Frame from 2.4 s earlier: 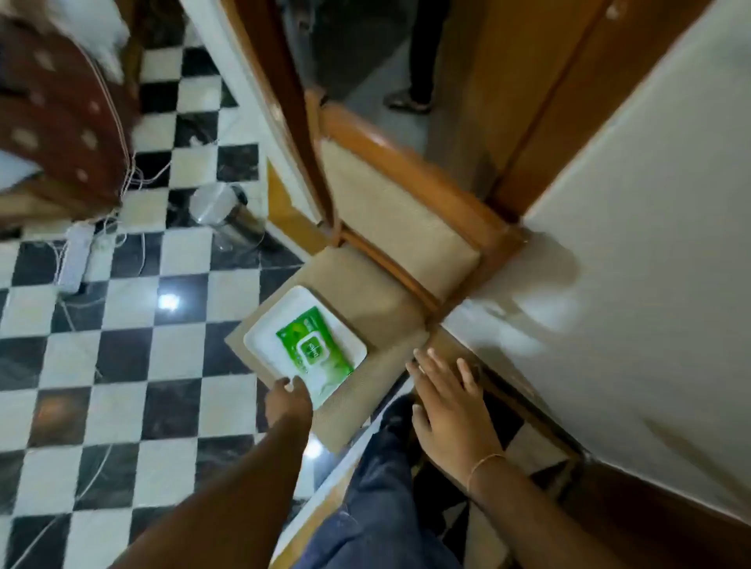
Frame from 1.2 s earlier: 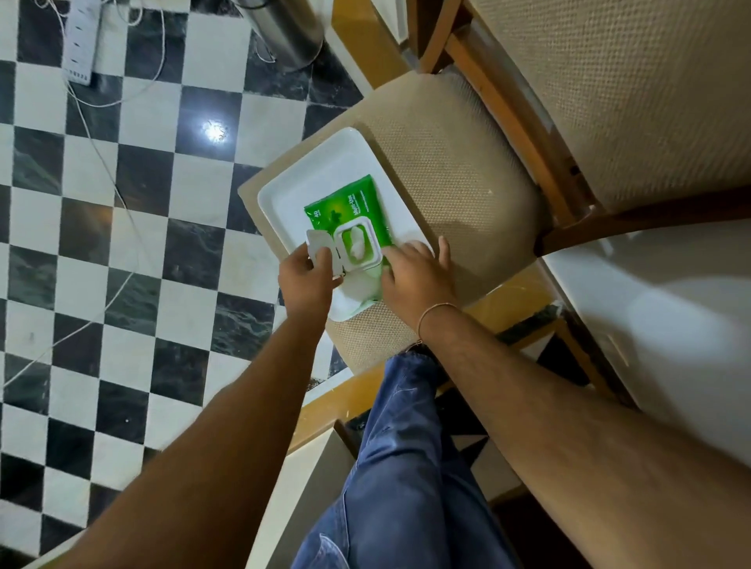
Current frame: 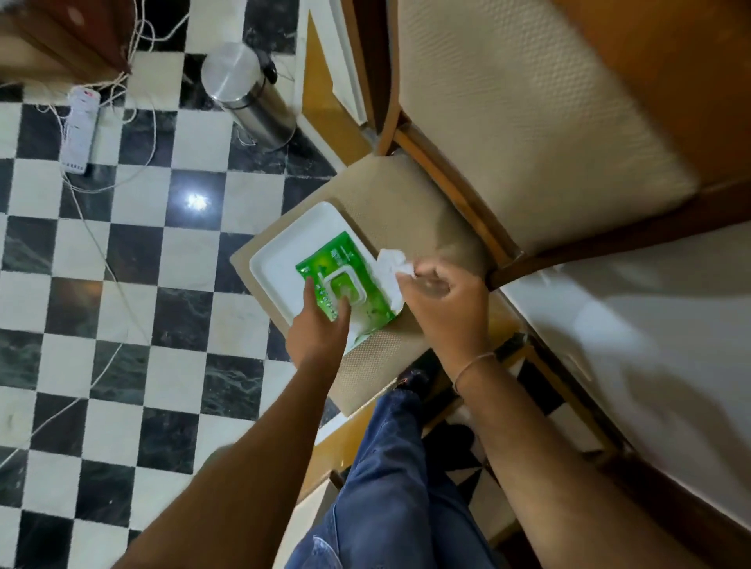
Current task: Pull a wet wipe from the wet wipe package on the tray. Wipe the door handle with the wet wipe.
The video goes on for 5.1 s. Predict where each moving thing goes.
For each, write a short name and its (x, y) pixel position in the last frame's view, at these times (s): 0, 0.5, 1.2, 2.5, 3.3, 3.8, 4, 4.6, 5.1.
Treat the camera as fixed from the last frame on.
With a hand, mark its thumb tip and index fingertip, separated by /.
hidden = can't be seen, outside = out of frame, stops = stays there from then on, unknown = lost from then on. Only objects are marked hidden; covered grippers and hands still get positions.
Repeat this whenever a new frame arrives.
white wet wipe: (392, 275) outside hidden hidden hidden hidden hidden hidden outside
left hand: (342, 293)/(307, 276) outside unknown
right hand: (402, 276)/(407, 278) outside unknown

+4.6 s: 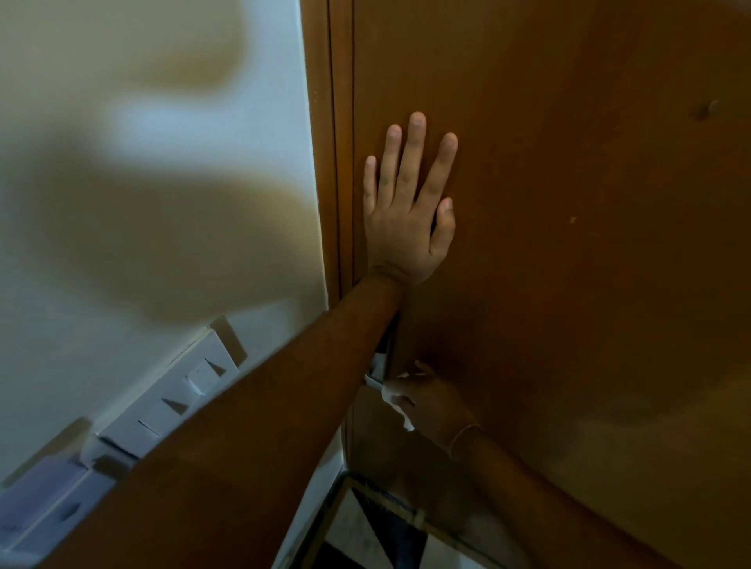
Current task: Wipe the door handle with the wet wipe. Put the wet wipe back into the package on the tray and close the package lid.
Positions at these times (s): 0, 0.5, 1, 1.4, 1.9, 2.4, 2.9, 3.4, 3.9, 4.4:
white wet wipe: (398, 405) (393, 416) (388, 380) (372, 387) (357, 392) (395, 402) (423, 406) (343, 443) outside outside
left hand: (443, 186)/(432, 129) (440, 188)/(426, 132) (435, 189)/(423, 136) (435, 195)/(424, 141) (434, 200)/(426, 146) (432, 196)/(419, 142) (430, 197)/(419, 144) (355, 269)/(349, 214) outside outside
right hand: (393, 398)/(384, 384) (391, 393)/(398, 390) (368, 372)/(376, 376) (370, 389)/(377, 381) (359, 361)/(369, 371) (416, 396)/(404, 383) (440, 393)/(425, 395) (347, 422)/(338, 422) outside outside

